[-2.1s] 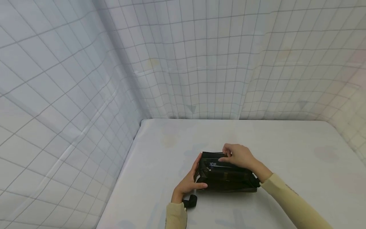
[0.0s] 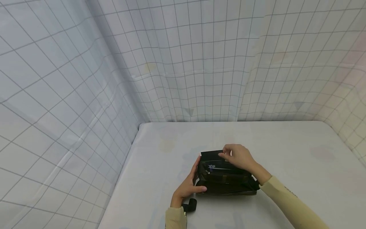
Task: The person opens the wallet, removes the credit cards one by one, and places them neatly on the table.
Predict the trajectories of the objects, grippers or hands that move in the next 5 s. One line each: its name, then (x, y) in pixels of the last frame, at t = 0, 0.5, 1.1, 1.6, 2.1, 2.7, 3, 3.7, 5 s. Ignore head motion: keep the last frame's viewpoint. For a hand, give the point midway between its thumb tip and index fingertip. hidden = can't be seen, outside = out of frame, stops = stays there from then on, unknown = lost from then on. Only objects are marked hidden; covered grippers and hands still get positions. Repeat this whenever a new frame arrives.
plain black card: (213, 156) (216, 152) (225, 147) (236, 145) (245, 146) (255, 149) (260, 151) (263, 157) (264, 162)
right hand: (215, 156) (219, 153) (226, 147) (236, 143) (245, 144) (257, 145) (261, 147) (263, 154) (265, 160)

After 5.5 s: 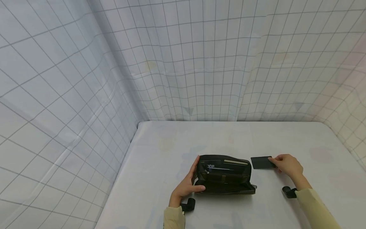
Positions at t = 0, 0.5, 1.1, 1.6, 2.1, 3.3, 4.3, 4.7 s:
right hand: (265, 162) (265, 163) (266, 164) (265, 164) (265, 163) (266, 164) (244, 161) (239, 165)

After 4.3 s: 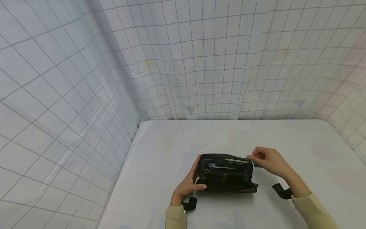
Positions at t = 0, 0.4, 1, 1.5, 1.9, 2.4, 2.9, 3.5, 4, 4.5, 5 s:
right hand: (245, 159) (240, 164) (239, 161) (239, 161) stops

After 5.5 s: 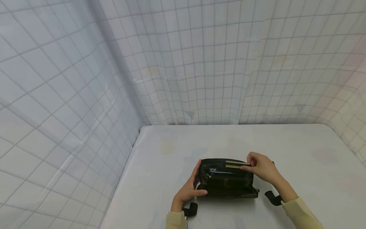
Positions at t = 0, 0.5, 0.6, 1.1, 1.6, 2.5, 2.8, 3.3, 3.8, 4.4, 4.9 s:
gold card with black stripe: (237, 165) (237, 165) (237, 165) (238, 164) (238, 163) (241, 160) (245, 157) (258, 151) (274, 152) (290, 158) (292, 163)
right hand: (239, 167) (240, 167) (240, 166) (241, 166) (241, 164) (242, 159) (246, 154) (259, 150) (275, 153) (293, 161) (296, 164)

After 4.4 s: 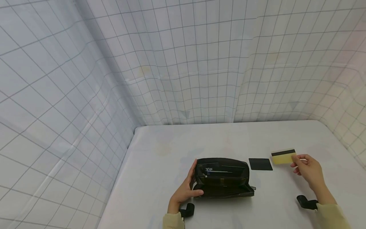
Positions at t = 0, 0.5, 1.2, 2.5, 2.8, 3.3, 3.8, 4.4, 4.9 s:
gold card with black stripe: (284, 156) (286, 161) (286, 163) stops
right hand: (287, 158) (290, 161) (292, 164) (291, 167) (277, 159) (243, 154) (220, 160) (214, 166) (213, 167)

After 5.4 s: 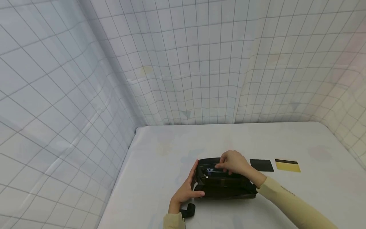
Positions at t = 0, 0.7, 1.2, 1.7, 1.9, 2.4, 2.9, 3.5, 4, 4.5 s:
black VIP card: (212, 170) (212, 169) (212, 166) (213, 166) (213, 165) (214, 164) (216, 162) (222, 160) (228, 158) (237, 154)
right hand: (213, 167) (213, 166) (214, 164) (214, 163) (214, 163) (214, 160) (215, 158) (222, 156) (229, 153) (238, 148)

